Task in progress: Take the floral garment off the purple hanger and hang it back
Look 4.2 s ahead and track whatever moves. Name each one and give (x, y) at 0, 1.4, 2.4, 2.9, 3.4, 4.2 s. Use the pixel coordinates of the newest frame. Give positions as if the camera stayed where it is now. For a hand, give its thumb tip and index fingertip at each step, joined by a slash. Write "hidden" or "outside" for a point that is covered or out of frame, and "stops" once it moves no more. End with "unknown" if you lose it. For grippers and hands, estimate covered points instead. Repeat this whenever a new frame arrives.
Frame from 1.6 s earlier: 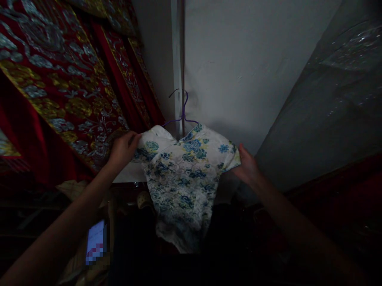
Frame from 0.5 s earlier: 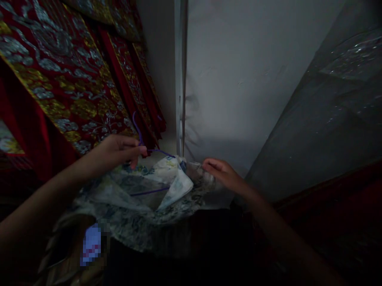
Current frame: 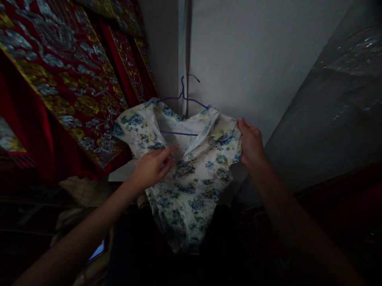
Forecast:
white floral garment: (185, 171) (176, 177) (191, 175) (175, 175) (185, 206) (176, 197)
purple wire hanger: (182, 110) (183, 132) stops
left hand: (172, 161)/(177, 152) (191, 210)/(185, 196) (189, 134)/(189, 138) (123, 171)/(123, 173) (182, 179)/(186, 182) (150, 195)/(147, 200)
right hand: (236, 117)/(233, 126) (204, 197)/(201, 198) (196, 140)/(192, 141) (182, 184)/(180, 187) (205, 190)/(188, 189) (194, 160)/(188, 150)

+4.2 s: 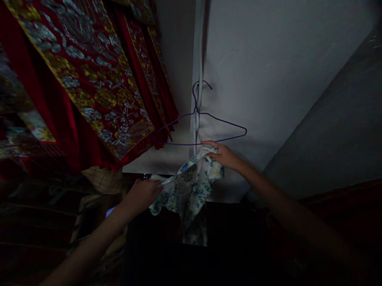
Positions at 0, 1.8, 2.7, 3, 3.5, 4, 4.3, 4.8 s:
white floral garment: (188, 189) (199, 172) (162, 221) (174, 201) (194, 180) (187, 173) (192, 173) (193, 182)
purple wire hanger: (197, 126) (196, 116) (169, 174) (202, 151) (202, 125) (204, 127) stops
left hand: (163, 186)/(160, 190) (167, 128)/(164, 125) (198, 139)/(216, 152) (183, 149)/(183, 146) (168, 167)/(169, 166) (172, 186)/(172, 185) (183, 189)/(183, 186) (169, 191)/(149, 185)
right hand: (207, 154)/(200, 143) (284, 116)/(245, 126) (184, 178)/(196, 152) (208, 169)/(221, 140) (215, 156)/(215, 127) (197, 194)/(195, 197) (212, 193)/(207, 200) (214, 199)/(215, 211)

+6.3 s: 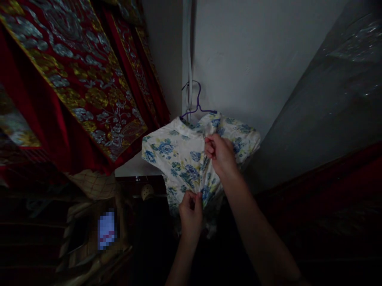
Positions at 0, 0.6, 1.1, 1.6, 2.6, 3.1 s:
white floral garment: (194, 165) (209, 159) (198, 160) (197, 171) (194, 195) (187, 183)
left hand: (200, 192)/(199, 204) (202, 140)/(201, 130) (168, 120)/(165, 122) (162, 177)/(163, 180) unknown
right hand: (208, 134)/(209, 140) (222, 132)/(221, 141) (205, 152)/(205, 159) (192, 183)/(191, 190) (196, 149)/(194, 146) (213, 147)/(211, 150)

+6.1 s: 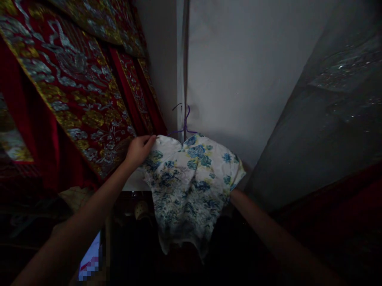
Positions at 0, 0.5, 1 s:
white floral garment: (188, 187) (188, 176) hidden
left hand: (155, 136)/(150, 147) (150, 146)/(154, 140) (155, 148)/(169, 146)

